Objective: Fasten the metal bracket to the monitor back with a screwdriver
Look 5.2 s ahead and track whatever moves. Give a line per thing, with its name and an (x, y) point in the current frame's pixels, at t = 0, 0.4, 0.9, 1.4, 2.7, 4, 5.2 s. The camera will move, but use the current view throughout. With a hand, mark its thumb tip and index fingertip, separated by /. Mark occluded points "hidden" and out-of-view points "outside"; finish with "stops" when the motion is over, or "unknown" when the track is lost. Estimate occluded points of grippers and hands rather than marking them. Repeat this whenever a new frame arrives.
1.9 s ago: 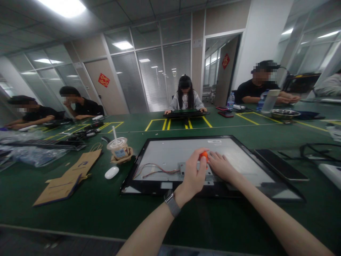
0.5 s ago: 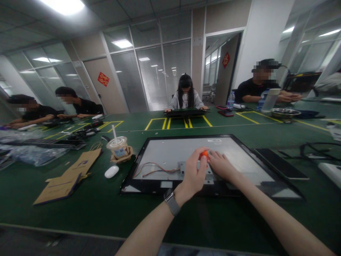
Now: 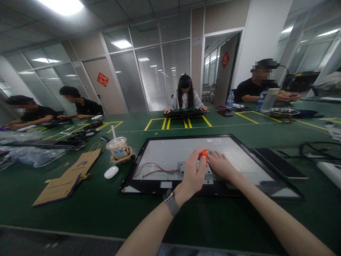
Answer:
left hand: (204, 156)/(208, 151) (203, 156)/(207, 150) (203, 156)/(207, 150) (201, 153)/(202, 147) (200, 152)/(202, 148) (196, 147)/(199, 148) (215, 164)/(216, 164)

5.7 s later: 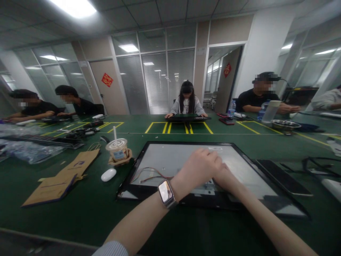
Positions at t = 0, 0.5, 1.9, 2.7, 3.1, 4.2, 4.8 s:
left hand: (223, 165)/(215, 166) (219, 167)/(212, 168) (214, 157)/(208, 163) (208, 156)/(201, 162) (213, 157)/(205, 159) (210, 159)/(209, 161) (206, 157)/(206, 162)

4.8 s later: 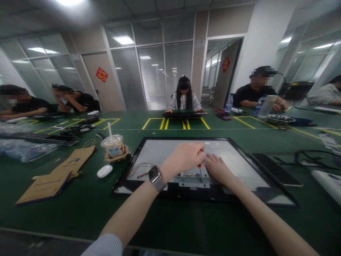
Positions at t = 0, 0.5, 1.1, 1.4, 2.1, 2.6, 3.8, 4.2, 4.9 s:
left hand: (202, 152)/(201, 156) (206, 156)/(206, 155) (204, 156)/(203, 160) (206, 151)/(198, 160) (207, 151)/(198, 158) (204, 156)/(201, 159) (202, 158)/(203, 154) (196, 161)/(196, 158) (198, 149)/(196, 149)

